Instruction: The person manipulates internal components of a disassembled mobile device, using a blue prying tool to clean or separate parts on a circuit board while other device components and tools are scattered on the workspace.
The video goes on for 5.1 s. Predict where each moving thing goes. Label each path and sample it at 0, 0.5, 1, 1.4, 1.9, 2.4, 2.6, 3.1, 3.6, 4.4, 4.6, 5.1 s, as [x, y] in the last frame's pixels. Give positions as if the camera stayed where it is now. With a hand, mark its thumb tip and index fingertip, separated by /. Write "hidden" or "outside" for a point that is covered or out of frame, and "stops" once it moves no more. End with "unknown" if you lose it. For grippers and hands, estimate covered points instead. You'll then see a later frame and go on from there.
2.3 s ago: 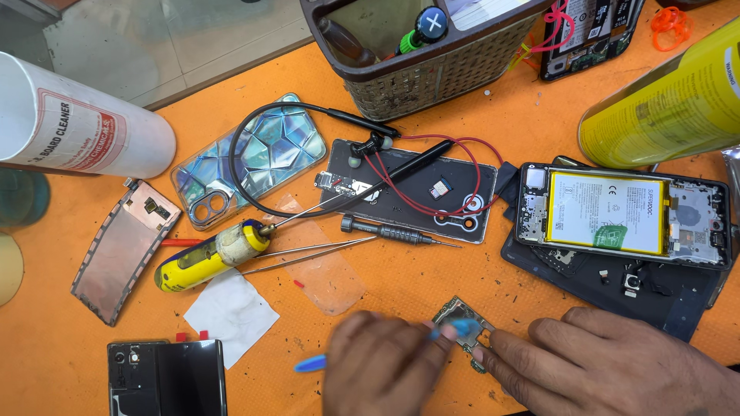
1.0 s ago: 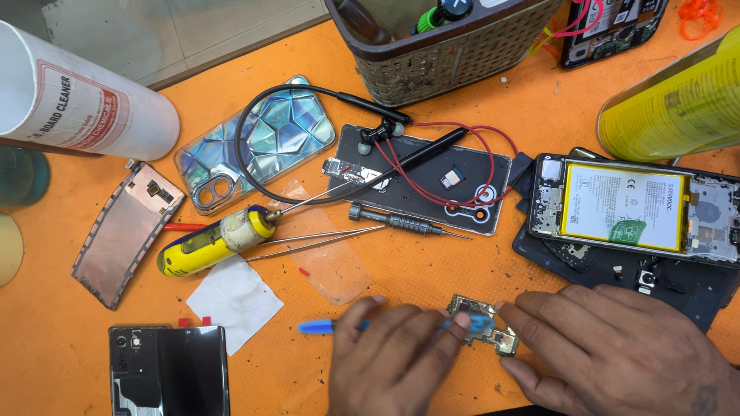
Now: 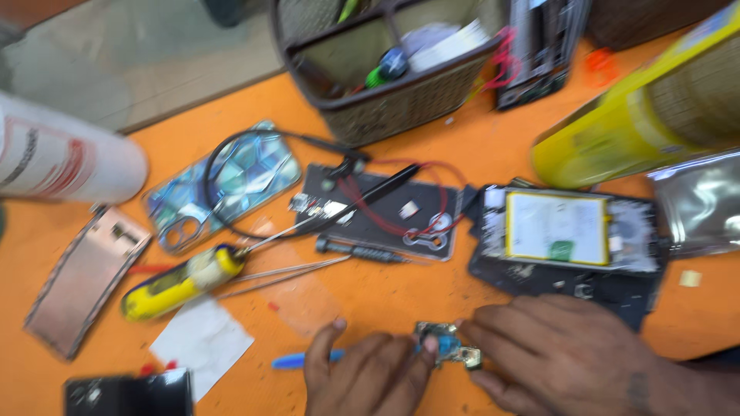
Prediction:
blue toothbrush: [364, 354] [369, 346] [373, 339] [376, 334] [345, 349] [349, 349] [352, 350] [355, 352] [364, 385] [354, 373] [352, 363] [341, 363]
small green phone circuit board: [449, 346] [454, 340] [460, 334] [464, 330] [441, 353] [439, 353] [441, 354] stops
left hand: [424, 348]/[420, 347] [532, 294]/[535, 293] [481, 304]/[487, 297] [428, 342]/[434, 327] [405, 360]/[412, 344] [407, 364]/[409, 345] [405, 363]/[406, 347] [411, 365]/[416, 348] [415, 371]/[411, 372] [406, 363]/[408, 349] [409, 376]/[415, 348] [405, 366]/[415, 345]
right hand: [490, 377]/[476, 333] [454, 352]/[458, 344] unknown

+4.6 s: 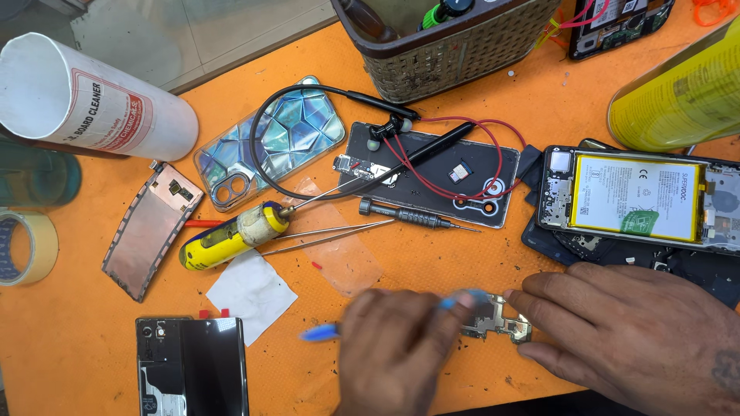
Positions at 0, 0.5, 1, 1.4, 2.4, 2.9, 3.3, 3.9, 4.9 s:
left hand: [455, 333]/[462, 304] [450, 323]/[461, 301] [460, 332]/[468, 310] [454, 332]/[463, 308] [455, 330]/[461, 306] [454, 330]/[461, 304] [438, 320]/[445, 294] [424, 311]/[426, 285] [442, 324]/[445, 302]

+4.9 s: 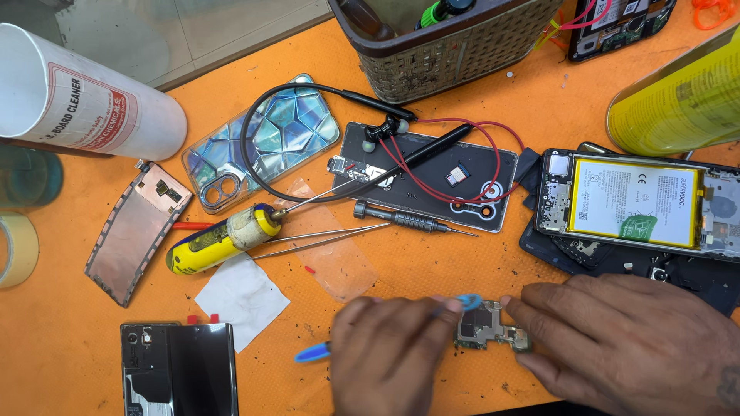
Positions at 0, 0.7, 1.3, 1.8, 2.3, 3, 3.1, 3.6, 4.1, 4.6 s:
blue toothbrush: [388, 329] [433, 361] [400, 328] [427, 349] [429, 342] [428, 334] [408, 318] [406, 320] [400, 306] [475, 329]
small green phone circuit board: [491, 325] [515, 344] [507, 339] [507, 334] [509, 336] [511, 337] [511, 338] [506, 337] [516, 340] [532, 324]
left hand: [442, 329]/[446, 307] [496, 364]/[494, 360] [465, 356]/[475, 341] [489, 357]/[492, 346] [490, 354]/[490, 348] [486, 355]/[485, 350] [478, 354]/[482, 343] [460, 344]/[471, 314] [479, 333]/[483, 321] [476, 317]/[484, 317]
right hand: [533, 357]/[519, 311] [548, 389]/[531, 316] [542, 376]/[522, 318] [545, 374]/[519, 309] [550, 376]/[524, 311] [556, 381]/[527, 322] [554, 382]/[528, 322] [546, 375]/[519, 307] [547, 380]/[548, 345] [563, 364]/[573, 340]

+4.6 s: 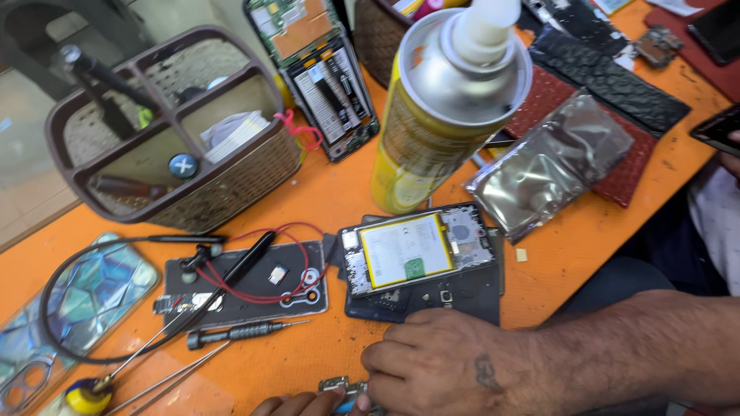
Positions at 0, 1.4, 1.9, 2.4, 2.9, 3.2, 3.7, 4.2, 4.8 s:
blue toothbrush: [345, 406] [259, 407] [245, 403] [276, 409] outside outside outside outside outside
small green phone circuit board: [345, 393] [343, 400] [338, 396] [335, 396] [308, 398] [308, 398] [337, 401] [333, 404] [341, 403]
left hand: [346, 392]/[347, 391] [318, 411]/[327, 379] [299, 406]/[306, 378] [315, 415]/[317, 385] outside/[295, 389] [305, 412]/[313, 388] outside/[322, 398] outside outside
right hand: [394, 413]/[398, 387] outside/[390, 381] [396, 415]/[386, 373] outside/[391, 382] outside outside outside/[383, 402] [423, 415]/[382, 398] [443, 406]/[415, 390]

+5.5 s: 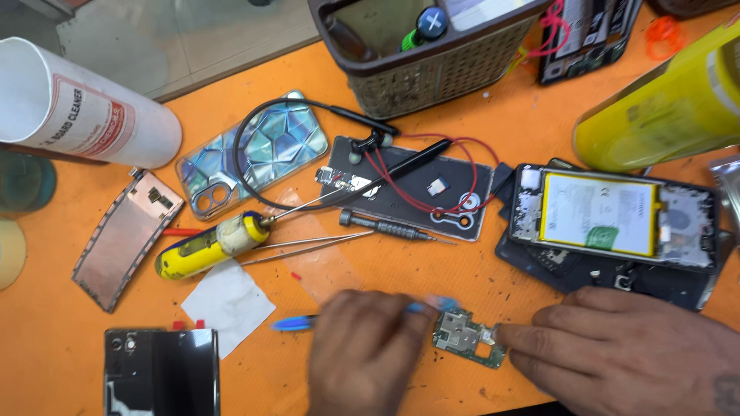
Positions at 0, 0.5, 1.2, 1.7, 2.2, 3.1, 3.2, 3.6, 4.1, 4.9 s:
blue toothbrush: [365, 314] [377, 313] [379, 326] [388, 327] [378, 319] [377, 316] [394, 338] [378, 330] [392, 350] [389, 360]
small green phone circuit board: [469, 337] [473, 338] [475, 336] [479, 337] [482, 335] [485, 337] [484, 337] [475, 337] stops
left hand: [433, 335]/[442, 310] [435, 330]/[450, 307] [440, 338]/[447, 310] [443, 336]/[447, 313] [453, 341]/[457, 318] [451, 342]/[458, 316] [450, 341]/[456, 313] [433, 338]/[437, 316] [437, 352]/[443, 335] [440, 351]/[437, 350]
right hand: [569, 386]/[519, 348] [564, 392]/[507, 348] [564, 389]/[511, 348] [566, 390]/[513, 349] [565, 393]/[517, 351] [561, 391]/[517, 350] [563, 391]/[517, 351] [565, 387]/[512, 350] [554, 381]/[513, 351] [566, 378]/[507, 347]

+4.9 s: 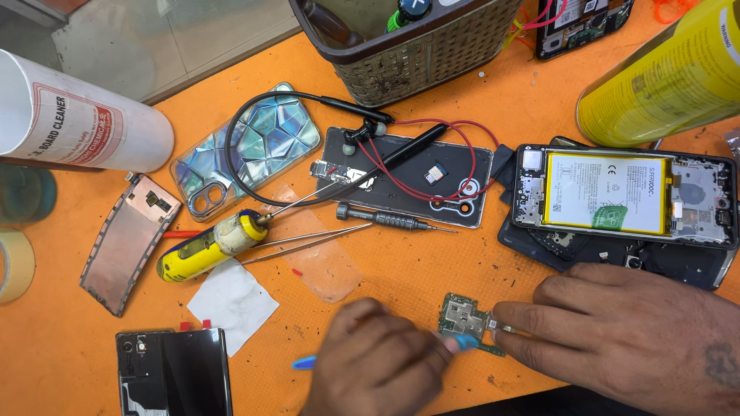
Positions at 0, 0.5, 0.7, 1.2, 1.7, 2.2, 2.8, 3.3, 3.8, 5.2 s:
blue toothbrush: [386, 352] [368, 326] [373, 317] [381, 322] [389, 326] [408, 342] [413, 349] [385, 311] [401, 314] [415, 321]
small green phone circuit board: [472, 324] [472, 325] [474, 324] [472, 323] [472, 324] [470, 323] [470, 323] [481, 329] [483, 334] [486, 328]
left hand: [438, 341]/[434, 341] [429, 344]/[434, 329] [441, 357]/[450, 342] [458, 357]/[458, 349] [463, 359]/[464, 360] [464, 366]/[468, 360] [465, 371]/[466, 368] [443, 344]/[458, 318] [468, 349]/[486, 324] [459, 351]/[477, 325]
right hand: [567, 364]/[507, 336] [567, 366]/[505, 333] [569, 367]/[505, 332] [564, 366]/[507, 330] [566, 367]/[503, 327] [567, 367]/[504, 326] [571, 369]/[506, 327] [573, 380]/[525, 342] [573, 376]/[534, 352] [559, 373]/[535, 357]

